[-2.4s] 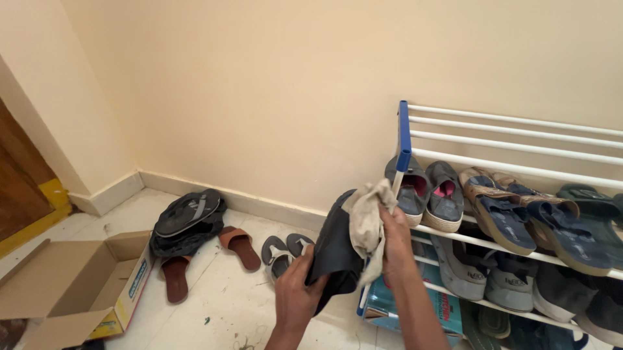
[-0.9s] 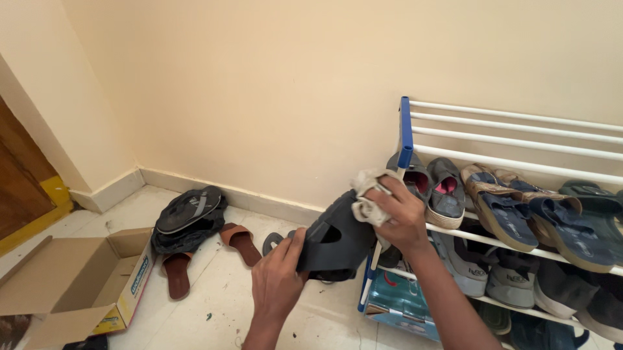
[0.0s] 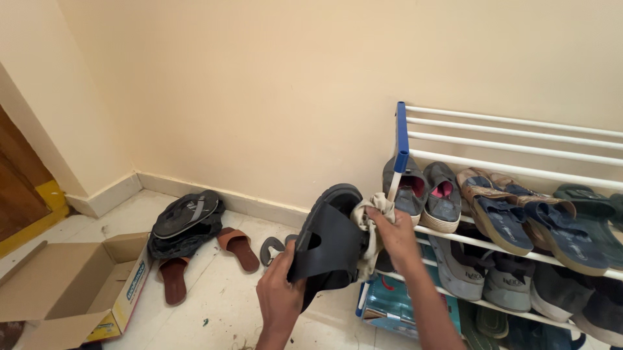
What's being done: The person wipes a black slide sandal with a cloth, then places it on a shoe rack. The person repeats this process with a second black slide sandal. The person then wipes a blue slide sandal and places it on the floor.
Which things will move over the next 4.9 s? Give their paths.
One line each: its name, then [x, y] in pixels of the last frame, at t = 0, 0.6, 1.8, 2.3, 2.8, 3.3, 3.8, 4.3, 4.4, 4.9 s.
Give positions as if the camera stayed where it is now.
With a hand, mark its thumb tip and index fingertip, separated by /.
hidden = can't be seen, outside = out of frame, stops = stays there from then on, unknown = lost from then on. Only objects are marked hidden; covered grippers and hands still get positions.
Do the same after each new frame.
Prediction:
black slide sandal: [327, 243] [311, 263] [328, 257] [309, 227] [304, 238] [327, 212] [333, 215] [327, 217] [324, 217] [306, 212]
beige cloth: [371, 228] [337, 204] [360, 209] [403, 200] [380, 233] [361, 250] [380, 257] [375, 266] [373, 272] [367, 272]
left hand: [307, 268]/[292, 239] [299, 259]/[297, 233] [303, 266]/[296, 207] [294, 235]/[277, 213] [284, 227]/[282, 232] [311, 250]/[293, 209] [312, 256]/[295, 211] [305, 264]/[292, 223] [301, 265]/[287, 223] [284, 250]/[266, 215]
right hand: [369, 209]/[364, 213] [322, 256]/[312, 237] [356, 238]/[348, 219] [414, 185]/[413, 179] [399, 235]/[411, 220] [323, 236]/[326, 212] [325, 237]/[321, 220] [315, 249]/[309, 235] [315, 253]/[309, 238] [369, 282]/[362, 272]

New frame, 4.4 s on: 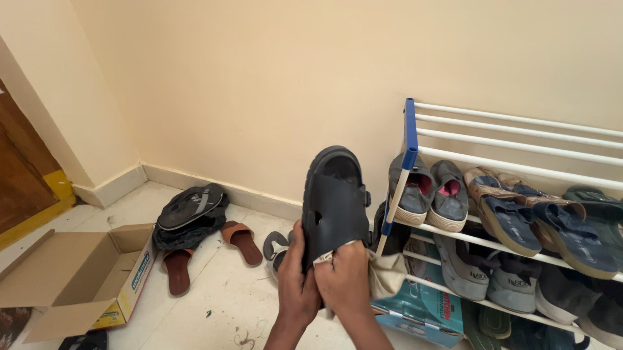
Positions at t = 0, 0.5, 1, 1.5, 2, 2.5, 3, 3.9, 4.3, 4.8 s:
black slide sandal: [335, 214] [316, 209] [337, 228] [340, 230] [344, 232] [349, 233] [348, 232] [353, 225] [365, 214] [361, 219]
beige cloth: [384, 270] [376, 270] [387, 212] [385, 232] [397, 219] [403, 225] [419, 252] [350, 296] [374, 265] [376, 281]
left hand: [310, 261]/[298, 219] [293, 246]/[276, 211] [305, 267]/[296, 222] [309, 265]/[302, 216] [313, 260]/[308, 214] [318, 264]/[311, 218] [311, 261]/[302, 220] [332, 261]/[312, 227] [337, 251]/[316, 213] [333, 255]/[311, 217]
right hand: [325, 250]/[319, 234] [378, 281]/[371, 270] [364, 202]/[366, 181] [370, 212]/[366, 198] [384, 220]/[382, 196] [408, 193]/[407, 193] [451, 227]/[444, 219] [320, 303]/[335, 283] [330, 269]/[342, 258] [321, 276]/[336, 268]

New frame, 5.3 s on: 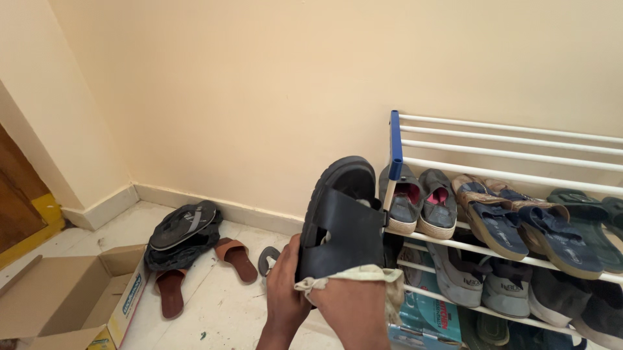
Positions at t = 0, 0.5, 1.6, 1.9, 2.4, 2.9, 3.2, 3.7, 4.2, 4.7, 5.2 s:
black slide sandal: [343, 224] [341, 245] [349, 261] [341, 262] [346, 265] [338, 245] [335, 245] [329, 243] [339, 243] [343, 245] [355, 250]
beige cloth: [365, 278] [337, 319] [412, 227] [398, 231] [397, 236] [442, 256] [419, 244] [388, 242] [398, 257] [414, 269] [412, 270]
left hand: [317, 264]/[299, 232] [310, 265]/[291, 240] [321, 285]/[313, 245] [323, 284]/[307, 246] [320, 283]/[312, 250] [303, 270]/[296, 242] [304, 261]/[305, 244] [304, 260]/[299, 240] [317, 273]/[296, 241] [323, 274]/[299, 244] [328, 284]/[311, 245]
right hand: [310, 287]/[327, 286] [316, 322]/[330, 302] [399, 239]/[403, 201] [373, 229]/[385, 210] [379, 230]/[385, 217] [461, 229]/[461, 219] [433, 232]/[427, 219] [373, 259]/[381, 231] [389, 242]/[396, 226] [428, 256]/[438, 247] [403, 261]/[428, 242]

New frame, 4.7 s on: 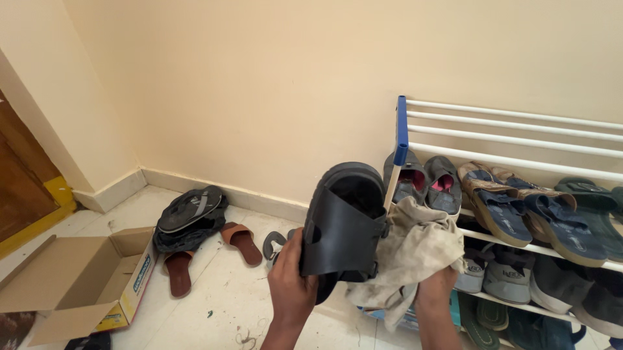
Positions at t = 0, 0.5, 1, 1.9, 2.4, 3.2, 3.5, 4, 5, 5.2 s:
black slide sandal: [344, 229] [355, 235] [351, 231] [348, 227] [345, 224] [344, 226] [347, 230] [342, 240] [342, 247] [348, 244]
beige cloth: [414, 255] [412, 255] [409, 265] [422, 259] [386, 280] [381, 271] [380, 275] [396, 276] [378, 277] [414, 276]
left hand: [324, 258]/[300, 228] [329, 268]/[311, 230] [320, 262]/[308, 228] [321, 251]/[313, 225] [318, 254]/[304, 224] [331, 237]/[313, 226] [355, 242]/[320, 234] [348, 242]/[321, 233] [332, 249]/[322, 236] [329, 253]/[321, 234]
right hand: [428, 242]/[439, 233] [403, 246]/[428, 228] [406, 250]/[421, 236] [417, 255]/[425, 238] [385, 259]/[387, 246] [373, 273]/[389, 248] [356, 272]/[372, 247] [386, 288]/[408, 251] [373, 271]/[391, 239] [422, 268]/[431, 246]

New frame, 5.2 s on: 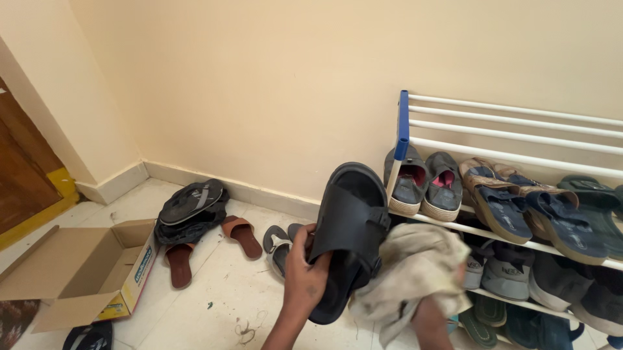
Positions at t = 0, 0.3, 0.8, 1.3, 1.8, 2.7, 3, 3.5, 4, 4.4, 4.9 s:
black slide sandal: [349, 239] [344, 242] [363, 249] [343, 234] [342, 196] [318, 203] [323, 218] [332, 227] [351, 236] [384, 260] [425, 280]
beige cloth: [414, 272] [430, 243] [424, 228] [447, 253] [364, 230] [375, 297] [366, 295] [379, 303] [384, 335] outside outside
left hand: [329, 247]/[321, 229] [325, 249]/[323, 228] [353, 256]/[339, 226] [338, 237]/[328, 217] [315, 208]/[315, 193] [287, 211]/[299, 195] [291, 213]/[332, 205] [337, 248]/[335, 219] [360, 265]/[336, 226] [386, 290]/[358, 244] [388, 283]/[386, 264]
right hand: [422, 264]/[432, 243] [434, 259]/[436, 214] [413, 228]/[419, 212] [447, 251]/[451, 235] [354, 230]/[354, 213] [368, 305]/[365, 287] [361, 297]/[371, 282] [372, 305]/[364, 277] [413, 283]/[377, 282] [383, 332]/[384, 303] [418, 319]/[414, 315]

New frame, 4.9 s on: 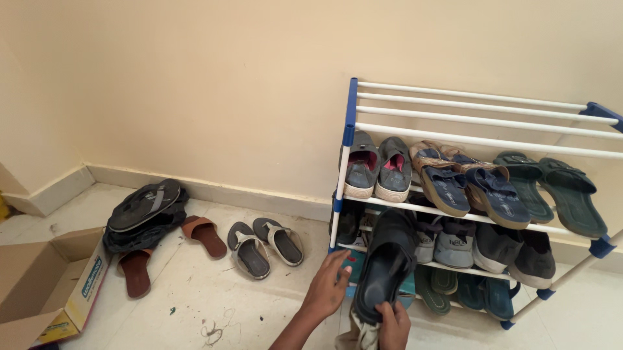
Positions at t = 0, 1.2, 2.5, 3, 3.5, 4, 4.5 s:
black slide sandal: [387, 262] [379, 223] stops
beige cloth: [362, 335] [377, 277] [371, 284] [368, 284] [369, 273] [369, 276] [373, 278]
left hand: [350, 269]/[348, 251] [342, 270]/[345, 231] [344, 286]/[347, 235] [329, 245]/[327, 238] [340, 229]/[335, 232] [344, 231]/[339, 228] [344, 230]/[337, 227]
right hand: [383, 300]/[379, 296] [376, 226]/[394, 230] [380, 233]/[379, 249] [370, 237]/[388, 248] [375, 228]/[380, 232] [378, 235]/[377, 239] [375, 234]/[382, 239]

